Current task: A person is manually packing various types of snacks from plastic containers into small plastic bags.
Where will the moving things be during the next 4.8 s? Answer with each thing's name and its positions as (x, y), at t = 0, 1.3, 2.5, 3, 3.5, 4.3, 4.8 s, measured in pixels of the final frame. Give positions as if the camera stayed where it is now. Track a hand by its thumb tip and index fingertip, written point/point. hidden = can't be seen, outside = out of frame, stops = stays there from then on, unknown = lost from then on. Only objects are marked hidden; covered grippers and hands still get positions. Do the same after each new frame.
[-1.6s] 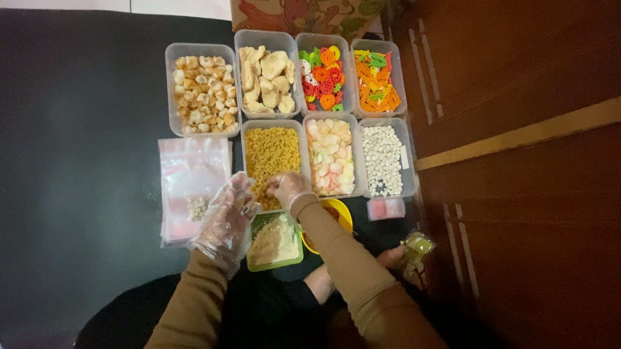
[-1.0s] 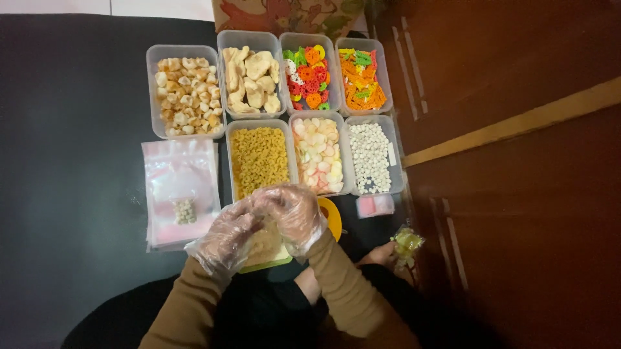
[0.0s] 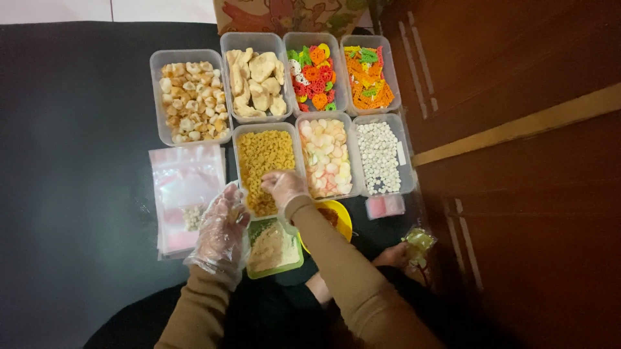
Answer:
small clear plastic bag of macaroni: (236, 209) (246, 210) (234, 211) (238, 212) (257, 215) (245, 210) (247, 210)
left hand: (228, 198)/(232, 187) (240, 203)/(244, 194) (223, 198)/(232, 189) (225, 200)/(235, 190) (254, 209)/(254, 195) (234, 200)/(239, 194) (243, 201)/(248, 192)
right hand: (263, 184)/(261, 180) (256, 186)/(255, 183) (259, 201)/(255, 185) (260, 191)/(263, 188) (258, 192)/(259, 182) (255, 190)/(256, 195) (267, 184)/(271, 180)

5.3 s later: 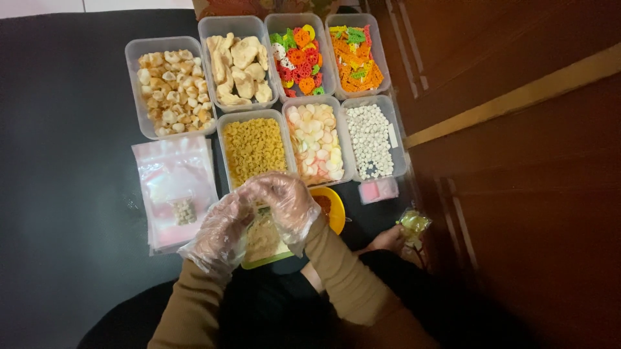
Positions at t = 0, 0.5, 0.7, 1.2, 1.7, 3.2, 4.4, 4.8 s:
small clear plastic bag of macaroni: (250, 208) (235, 205) (237, 205) (239, 204) (241, 214) (231, 205) (238, 202) (235, 202)
left hand: (241, 201)/(249, 193) (228, 196)/(236, 186) (228, 197)/(236, 186) (231, 196)/(239, 187) (239, 197)/(249, 190) (225, 198)/(234, 186) stops
right hand: (250, 182)/(250, 182) (257, 180)/(259, 182) (255, 186)/(254, 186) (254, 170)/(261, 163) (243, 205)/(242, 198) (254, 181)/(250, 176) (257, 184)/(259, 176) (250, 192)/(252, 187)

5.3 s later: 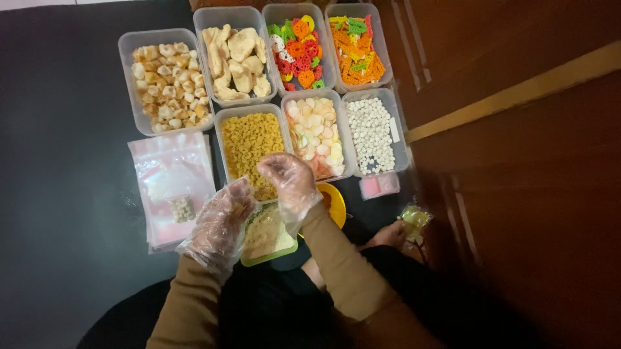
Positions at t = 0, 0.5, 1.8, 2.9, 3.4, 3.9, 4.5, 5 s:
small clear plastic bag of macaroni: (242, 203) (236, 202) (254, 208) (228, 203) (235, 205) (235, 204) (226, 204) (242, 204)
left hand: (231, 194)/(241, 182) (230, 198)/(234, 181) (246, 210)/(257, 186) (205, 184)/(228, 176) (226, 188)/(241, 180) (228, 187)/(239, 179) (201, 190)/(226, 178) (219, 194)/(243, 180)
right hand: (258, 168)/(263, 161) (255, 169)/(257, 162) (247, 185)/(256, 175) (247, 188)/(248, 193) (254, 167)/(260, 158) (255, 167)/(252, 161) (253, 187)/(250, 188) (251, 176)/(255, 168)

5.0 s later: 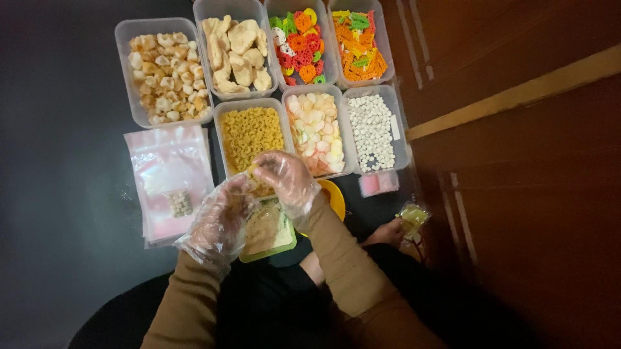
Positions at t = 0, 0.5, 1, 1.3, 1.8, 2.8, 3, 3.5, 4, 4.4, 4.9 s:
small clear plastic bag of macaroni: (242, 199) (243, 206) (243, 213) (237, 206) (221, 199) (244, 200) (245, 202) (233, 200) (229, 199) (244, 201) (244, 208)
left hand: (218, 188)/(243, 174) (240, 190)/(250, 184) (236, 193)/(247, 198) (224, 193)/(245, 187) (195, 182)/(224, 174) (218, 185)/(242, 177) (233, 188)/(246, 183) (206, 182)/(241, 177) (202, 184)/(236, 177) (218, 190)/(244, 183) (226, 186)/(255, 182)
right hand: (252, 171)/(256, 163) (247, 187)/(246, 187) (246, 201)/(254, 201) (253, 158)/(250, 153) (247, 172)/(245, 179) (248, 166)/(255, 150) (242, 169)/(244, 164) (257, 166)/(258, 159) (252, 179)/(253, 180) (250, 168)/(250, 163) (247, 202)/(247, 193)

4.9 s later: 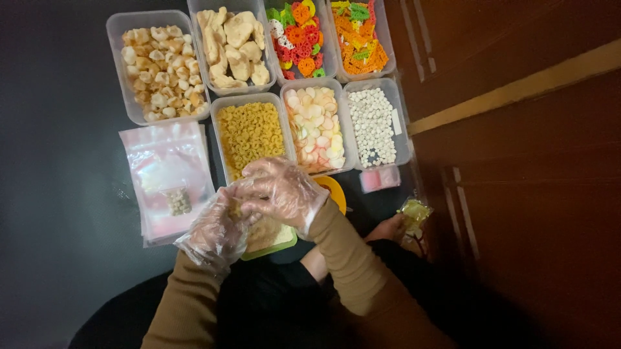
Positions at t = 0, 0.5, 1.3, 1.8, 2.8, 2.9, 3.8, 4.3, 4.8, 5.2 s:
small clear plastic bag of macaroni: (240, 207) (251, 216) (251, 200) (250, 230) (228, 192) (216, 194) (234, 189) (229, 187) (216, 187) (218, 186)
left hand: (222, 185)/(251, 181) (242, 191)/(255, 194) (263, 220)/(256, 179) (232, 205)/(264, 195) (219, 183)/(232, 173) (215, 185)/(216, 169) (254, 196)/(243, 171) (246, 189)/(233, 167) (223, 181)/(215, 169) (229, 183)/(219, 164)
right hand: (243, 203)/(242, 193) (252, 205)/(258, 204) (261, 210)/(264, 202) (248, 231)/(247, 213) (244, 179)/(254, 182) (244, 183)/(255, 182) (254, 165)/(263, 152) (259, 159)/(257, 154) (246, 160)/(254, 157) (254, 160)/(251, 153)

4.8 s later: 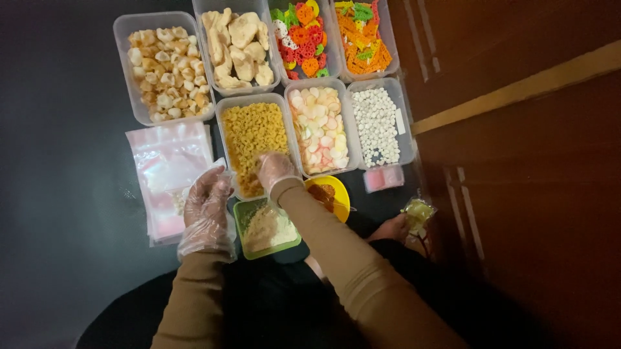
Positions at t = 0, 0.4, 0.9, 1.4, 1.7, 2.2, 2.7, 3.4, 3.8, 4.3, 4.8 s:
small clear plastic bag of macaroni: (221, 186) (223, 186) (239, 184) (230, 187) (229, 184) (234, 183) (241, 187) (232, 185) (233, 184) (237, 184) (230, 185)
left hand: (229, 181)/(221, 168) (235, 182)/(224, 164) (249, 189)/(233, 165) (239, 183)/(230, 166) (233, 182)/(221, 166) (247, 186)/(230, 161) (265, 195)/(244, 166) (249, 190)/(232, 165) (249, 188)/(232, 165) (250, 187)/(235, 165) (238, 183)/(232, 169)
right hand: (251, 160)/(258, 157) (258, 160)/(255, 153) (244, 166)/(246, 162) (250, 162)/(253, 152) (257, 162)/(256, 160) (254, 161)/(257, 156) (252, 176)/(258, 182) (258, 156)/(258, 139) (257, 169)/(249, 168) (255, 157)/(261, 146) (257, 155)/(257, 150)

